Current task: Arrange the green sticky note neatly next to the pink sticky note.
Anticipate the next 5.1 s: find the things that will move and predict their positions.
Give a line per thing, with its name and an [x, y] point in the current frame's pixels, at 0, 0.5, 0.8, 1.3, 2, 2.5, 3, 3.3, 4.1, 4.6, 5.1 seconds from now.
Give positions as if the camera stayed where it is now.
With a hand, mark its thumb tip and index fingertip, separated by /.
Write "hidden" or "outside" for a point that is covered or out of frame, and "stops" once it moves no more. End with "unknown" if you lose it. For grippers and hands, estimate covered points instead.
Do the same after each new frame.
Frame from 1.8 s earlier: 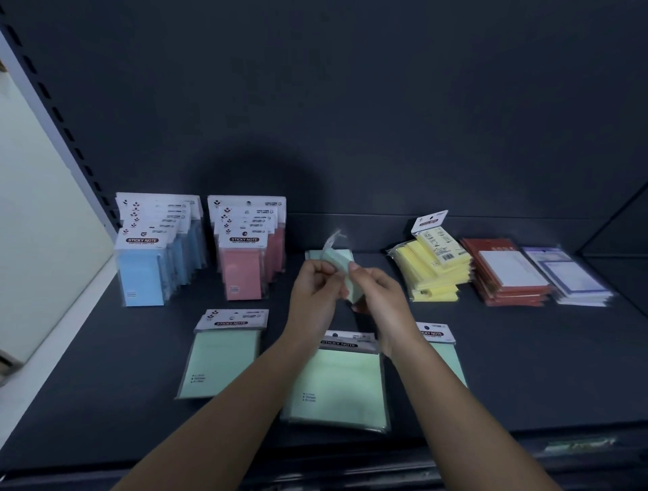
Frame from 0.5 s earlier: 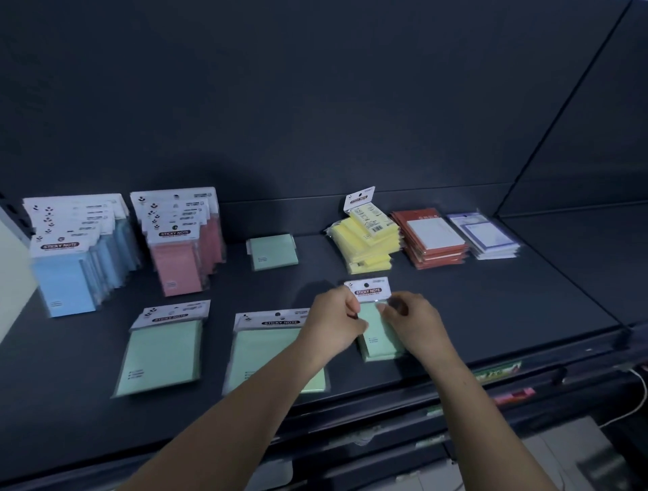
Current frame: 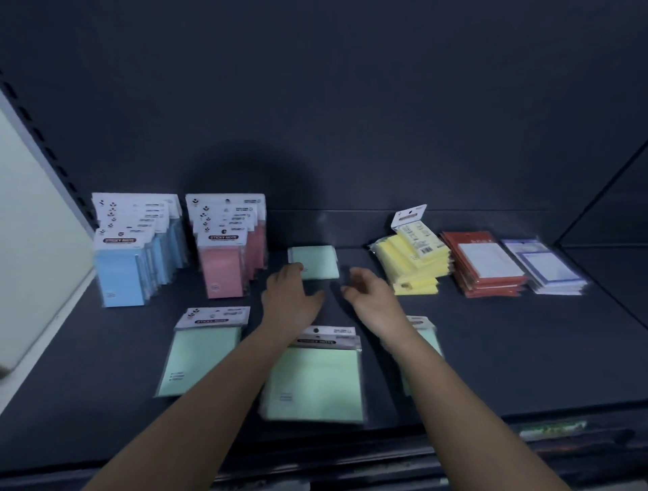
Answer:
square green sticky note pack: [313, 262] [284, 266] [254, 283] [189, 349] [188, 355] [188, 355] [188, 355] [188, 355] [188, 355] [195, 349] [263, 309]
stack of wide green sticky note packs: [316, 379] [316, 379] [316, 379] [316, 379] [294, 375] [314, 322] [311, 264] [310, 235] [306, 204] stops
stack of square green sticky note packs: [200, 352] [200, 352] [200, 352] hidden hidden hidden hidden hidden hidden hidden [260, 266]
left hand: [320, 287]/[300, 263] [278, 268]/[260, 273] [244, 273]/[231, 263] [181, 332]/[173, 309] [282, 341]/[269, 320] [304, 325]/[280, 276] [302, 292]/[288, 252] [304, 264]/[281, 230] [281, 271]/[284, 250] [167, 315]/[159, 335] [255, 329]/[248, 282]
right hand: [341, 285]/[343, 268] [309, 268]/[314, 261] [275, 271]/[287, 246] [199, 347]/[212, 302] [330, 337]/[352, 366] [344, 312]/[352, 298] [332, 278]/[349, 248] [327, 254]/[348, 222] [308, 280]/[326, 256] [223, 328]/[225, 351] [291, 305]/[299, 276]

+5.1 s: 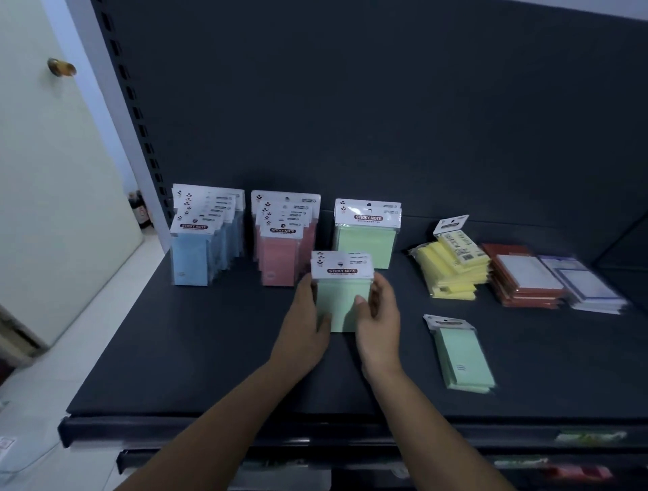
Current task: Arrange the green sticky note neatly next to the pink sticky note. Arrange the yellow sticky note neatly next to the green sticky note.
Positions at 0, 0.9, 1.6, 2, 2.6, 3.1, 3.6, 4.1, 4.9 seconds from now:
narrow green sticky note pack: [462, 353] [462, 353] [462, 353] [461, 349] [391, 279] [372, 260] stops
square green sticky note pack: [342, 296] [373, 252] [373, 228] stops
stack of square green sticky note packs: [342, 257] [377, 219] [375, 219] [375, 219] hidden hidden hidden hidden hidden
narrow yellow sticky note pack: [461, 244] [461, 244] [461, 244] [461, 244] [461, 244] [461, 244] [461, 244] [461, 244] [486, 232]
left hand: [324, 316]/[322, 273] [361, 267]/[345, 232] [400, 309]/[395, 326] [457, 347]/[448, 360] [376, 294]/[379, 265] [359, 278]/[358, 263] [357, 276]/[350, 261] [432, 269]/[432, 274] [474, 238]/[474, 239]
right hand: [358, 298]/[367, 273] [382, 263]/[399, 236] [421, 300]/[418, 278] [474, 338]/[477, 357] [399, 299]/[406, 273] [380, 281]/[385, 261] [381, 279]/[389, 261] [440, 273]/[436, 255] [493, 237]/[483, 237]

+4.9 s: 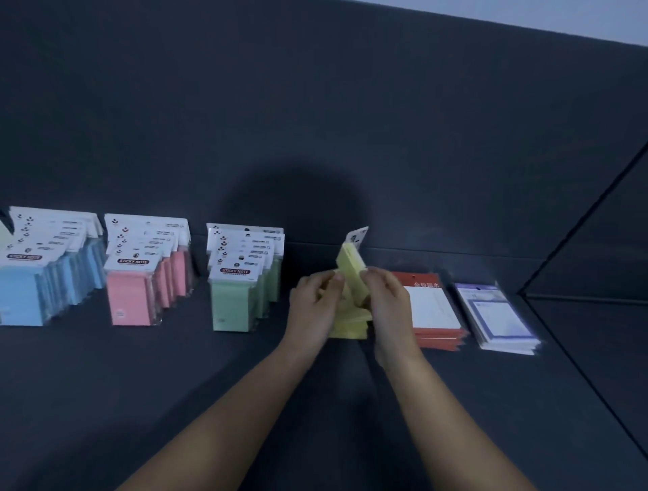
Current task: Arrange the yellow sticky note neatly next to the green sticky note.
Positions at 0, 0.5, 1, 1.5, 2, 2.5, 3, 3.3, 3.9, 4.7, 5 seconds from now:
narrow yellow sticky note pack: [353, 267] [274, 344] [246, 375] [234, 373] stops
square yellow sticky note pack: hidden [350, 291] [350, 291] [337, 291] [342, 375] [329, 405] [326, 401] stops
wide yellow sticky note pack: hidden hidden hidden hidden [345, 296] [345, 296] [341, 298] [341, 316] [414, 411] [404, 414] [404, 414]
left hand: [339, 274]/[345, 274] [261, 339]/[265, 308] [243, 357]/[241, 326] [338, 311]/[326, 282] [324, 351]/[322, 330] [331, 360]/[317, 318] [332, 327]/[329, 302] [314, 311]/[313, 325] [396, 388]/[400, 347] [333, 312]/[333, 296] [326, 307]/[329, 297]
right hand: [359, 273]/[353, 273] [275, 346]/[282, 310] [282, 338]/[279, 316] [354, 302]/[358, 280] [349, 354]/[357, 331] [351, 352]/[357, 323] [364, 309]/[371, 285] [372, 312]/[375, 316] [428, 394]/[436, 368] [359, 316]/[364, 289] [354, 308]/[359, 290]

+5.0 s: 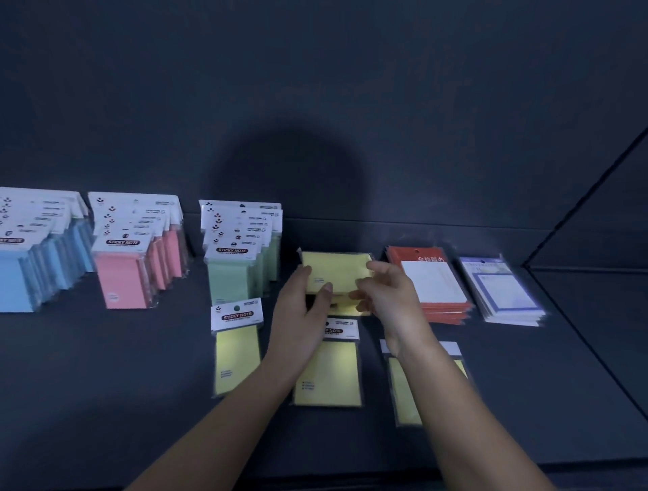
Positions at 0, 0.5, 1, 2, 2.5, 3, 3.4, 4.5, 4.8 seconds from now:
wide yellow sticky note pack: [336, 273] [360, 312] [431, 382] [455, 379] [455, 379] [455, 379] hidden hidden hidden
wide yellow sticky note pack: hidden [344, 274] [344, 274] [339, 277] [334, 298] [431, 378] [439, 392] [459, 383] [459, 383]
wide yellow sticky note pack: hidden hidden hidden hidden hidden [344, 287] [344, 287] [342, 286] [356, 313]
left hand: [328, 281]/[331, 270] [339, 306]/[339, 277] [408, 369]/[406, 327] [333, 296]/[330, 269] [315, 287]/[310, 279] [409, 355]/[400, 311] [417, 364]/[408, 324] [311, 288]/[304, 265] [337, 309]/[340, 280]
right hand: [358, 281]/[363, 263] [390, 299]/[397, 285] [451, 355]/[454, 337] [352, 279]/[371, 252] [364, 275]/[375, 263] [458, 354]/[457, 328] [475, 374]/[469, 346] [365, 291]/[373, 262] [377, 306]/[389, 275]

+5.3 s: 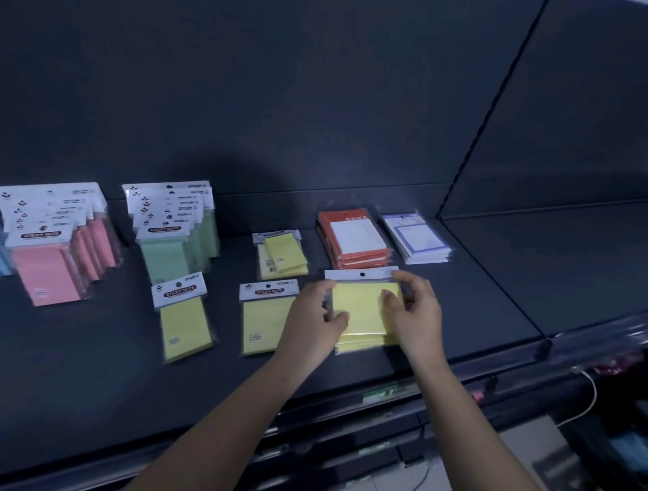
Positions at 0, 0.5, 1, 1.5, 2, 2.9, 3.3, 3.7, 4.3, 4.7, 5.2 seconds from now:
wide yellow sticky note pack: [364, 306] [391, 318] [391, 318] [391, 318] [391, 318] [391, 318] [391, 318] [391, 318] [391, 318] [361, 316] [370, 314]
narrow yellow sticky note pack: [286, 252] [286, 252] [270, 243] [242, 265] [183, 313] [187, 321] stops
square yellow sticky note pack: [265, 259] [265, 259] [265, 259] [265, 259] [265, 259] [267, 249] [277, 240] [281, 282] [279, 316] [270, 313] [270, 313]
left hand: [346, 307]/[335, 274] [303, 287]/[296, 258] [279, 270]/[275, 250] [242, 270]/[233, 251] [179, 310]/[164, 289] [263, 259]/[264, 252] [264, 236]/[258, 229] [272, 275]/[256, 257] [293, 306]/[292, 280] [342, 311]/[330, 282] [364, 310]/[347, 282]
right hand: [386, 291]/[388, 272] [331, 284]/[324, 263] [294, 264]/[294, 248] [253, 279]/[258, 246] [192, 323]/[188, 292] [289, 264]/[288, 252] [282, 248]/[285, 242] [289, 271]/[286, 264] [327, 294]/[328, 263] [389, 307]/[393, 317] [396, 312]/[396, 299]

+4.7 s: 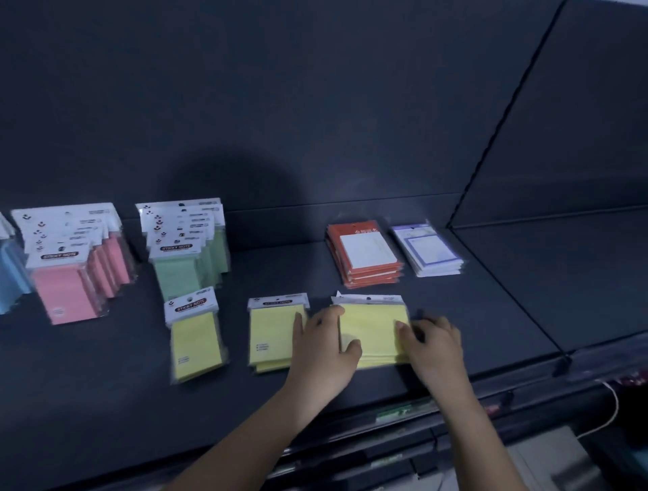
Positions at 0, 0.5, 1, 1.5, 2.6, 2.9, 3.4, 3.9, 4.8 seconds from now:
square yellow sticky note pack: [273, 368] [273, 368] [273, 368] [273, 368] [273, 368] [273, 368] [278, 309] [281, 261] [283, 213]
wide yellow sticky note pack: [372, 329] [382, 328] [390, 307] [369, 287] [285, 242] [284, 255] [284, 255] [286, 253] [286, 215]
square yellow sticky note pack: [275, 331] [275, 331] [275, 331] [275, 331] [275, 331] [284, 322] [292, 320] [291, 291] [289, 249]
left hand: [353, 328]/[340, 298] [375, 327]/[358, 299] [373, 313]/[373, 294] [351, 294]/[349, 277] [268, 271]/[257, 246] [257, 290]/[256, 280] [279, 325]/[277, 308] [282, 305]/[270, 279] [285, 266]/[253, 232]
right hand: [400, 323]/[404, 332] [408, 328]/[407, 314] [414, 324]/[423, 287] [391, 300]/[404, 264] [307, 266]/[315, 234] [308, 289]/[312, 278] [305, 323]/[307, 311] [308, 292]/[312, 272] [296, 259]/[311, 228]

